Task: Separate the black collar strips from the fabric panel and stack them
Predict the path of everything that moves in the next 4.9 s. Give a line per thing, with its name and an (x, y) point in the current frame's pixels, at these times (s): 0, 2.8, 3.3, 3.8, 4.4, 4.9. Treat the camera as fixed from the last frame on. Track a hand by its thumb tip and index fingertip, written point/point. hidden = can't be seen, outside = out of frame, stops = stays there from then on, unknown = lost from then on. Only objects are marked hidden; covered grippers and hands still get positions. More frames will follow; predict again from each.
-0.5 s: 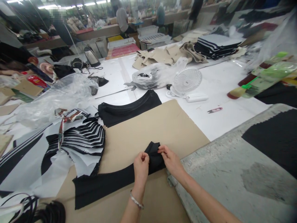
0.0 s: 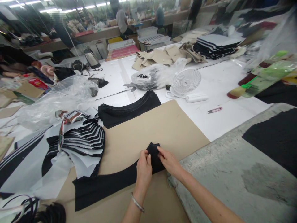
black curved collar strip: (118, 180) hidden hidden (199, 201) (194, 200) outside
right hand: (159, 155)/(153, 151) (156, 149)/(159, 146) (179, 126)/(179, 123) (258, 204)/(242, 195) (262, 204)/(257, 209) outside

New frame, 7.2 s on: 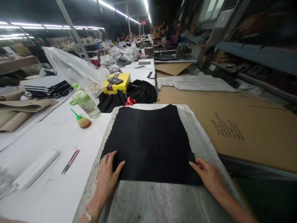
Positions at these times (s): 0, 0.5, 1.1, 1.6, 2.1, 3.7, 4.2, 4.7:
black curved collar strip: (152, 174) (146, 175) (149, 171) (125, 166) (125, 166) (125, 166) hidden hidden
left hand: (119, 161)/(115, 152) (122, 163)/(118, 156) (115, 163)/(118, 156) outside outside unknown
right hand: (189, 162)/(196, 170) (190, 162)/(195, 169) (182, 173)/(179, 165) unknown

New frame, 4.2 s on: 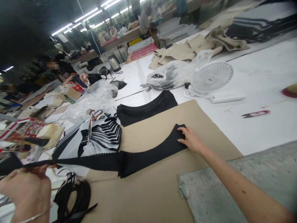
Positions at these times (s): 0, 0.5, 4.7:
black curved collar strip: (130, 150) (68, 154) outside

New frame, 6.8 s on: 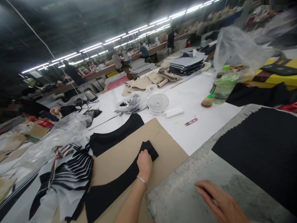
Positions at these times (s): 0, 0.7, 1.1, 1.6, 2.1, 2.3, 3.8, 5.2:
black curved collar strip: (121, 183) (115, 187) (116, 183) (69, 211) outside outside outside outside
left hand: (147, 154)/(149, 155) (140, 154)/(142, 155) (120, 156)/(121, 156) unknown
right hand: (196, 188)/(191, 186) (151, 150)/(147, 147) (145, 151)/(147, 145) (145, 151)/(147, 145) (142, 153)/(145, 147) (124, 166)/(129, 164) unknown

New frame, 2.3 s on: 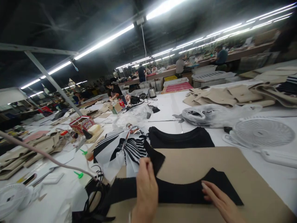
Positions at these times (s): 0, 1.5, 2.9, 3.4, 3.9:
left hand: (147, 163)/(151, 164) outside unknown

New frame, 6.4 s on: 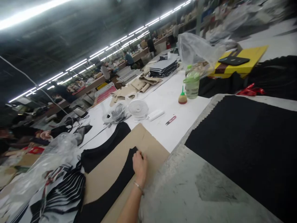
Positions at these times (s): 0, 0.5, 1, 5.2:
black curved collar strip: (114, 192) (100, 199) (92, 200) (196, 200)
left hand: (146, 155)/(146, 153) (130, 159)/(134, 160) (131, 161)/(132, 160) (157, 153)/(155, 151)

